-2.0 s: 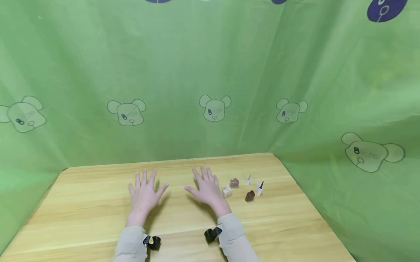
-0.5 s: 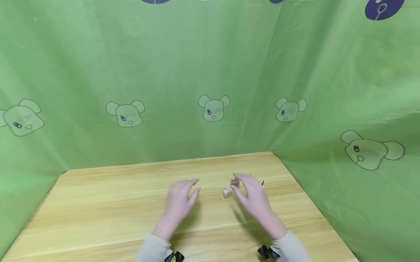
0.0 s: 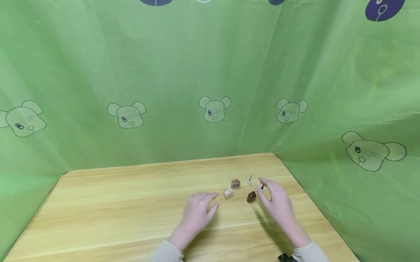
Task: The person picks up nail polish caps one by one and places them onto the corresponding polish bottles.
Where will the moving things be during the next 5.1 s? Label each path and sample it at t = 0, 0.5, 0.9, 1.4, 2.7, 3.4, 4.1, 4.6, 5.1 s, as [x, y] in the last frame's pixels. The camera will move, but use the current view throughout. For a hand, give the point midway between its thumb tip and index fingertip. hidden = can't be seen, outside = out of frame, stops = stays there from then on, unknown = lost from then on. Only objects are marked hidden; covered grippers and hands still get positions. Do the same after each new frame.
dark red nail polish bottle: [251, 197] [251, 197] [251, 197] [251, 197] [251, 196] [250, 197] [244, 203] [239, 208] [230, 212]
white cap with dark red brush: [261, 191] [261, 191] [261, 191] [261, 192] [261, 191] [262, 192] [262, 197] [255, 200] [248, 203]
left hand: [229, 198] [242, 207] [248, 208] [255, 201] [262, 196] [261, 198] [255, 203] [250, 209] [241, 213]
right hand: [267, 183] [277, 183] [277, 186] [273, 189] [270, 190] [271, 192] [271, 196] [263, 198] [257, 201]

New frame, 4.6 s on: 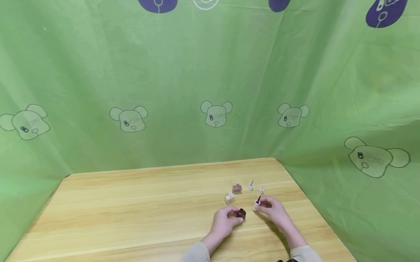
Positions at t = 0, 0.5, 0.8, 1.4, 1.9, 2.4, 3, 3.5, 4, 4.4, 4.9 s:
dark red nail polish bottle: [240, 214] [231, 217] [226, 220] [212, 214] [202, 207] [191, 201] [181, 196] stops
white cap with dark red brush: [257, 206] [250, 209] [245, 210] [232, 212] [221, 213] [208, 208] [200, 201] [197, 199] [200, 197] [202, 196] [202, 194]
left hand: [251, 215] [242, 219] [238, 221] [224, 215] [213, 207] [202, 201] [193, 195] stops
right hand: [265, 204] [259, 207] [254, 208] [240, 211] [230, 211] [218, 207] [209, 199] [206, 197] [210, 196] [211, 195] [211, 193]

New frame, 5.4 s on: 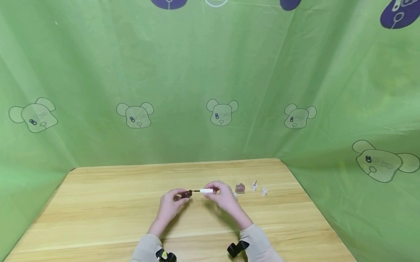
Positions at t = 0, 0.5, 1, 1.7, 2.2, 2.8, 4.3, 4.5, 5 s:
dark red nail polish bottle: [186, 194] [187, 195] [189, 196] [192, 198] [193, 198] [197, 198] stops
left hand: [199, 194] [200, 195] [202, 196] [205, 198] [206, 198] [209, 196] stops
right hand: [215, 191] [215, 191] [213, 192] [212, 193] [212, 194] [212, 184] stops

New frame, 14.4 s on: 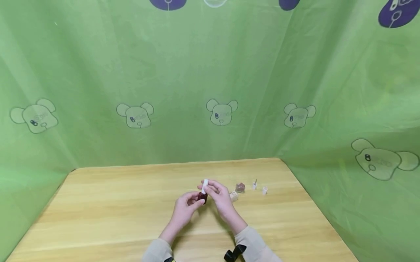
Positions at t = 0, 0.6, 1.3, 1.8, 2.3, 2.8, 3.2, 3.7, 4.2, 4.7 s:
dark red nail polish bottle: [202, 197] [202, 198] [201, 197] [195, 192] [178, 184] [161, 181] [150, 181] [146, 182] stops
white cap with dark red brush: [205, 186] [206, 186] [204, 185] [197, 183] [179, 174] [161, 172] [149, 173] [145, 175] stops
left hand: [214, 196] [214, 196] [212, 195] [206, 191] [189, 182] [173, 180] [162, 180] [157, 181] stops
right hand: [213, 183] [214, 184] [213, 184] [214, 181] [224, 175] [243, 166] [261, 161] [281, 159] [290, 164] [287, 174]

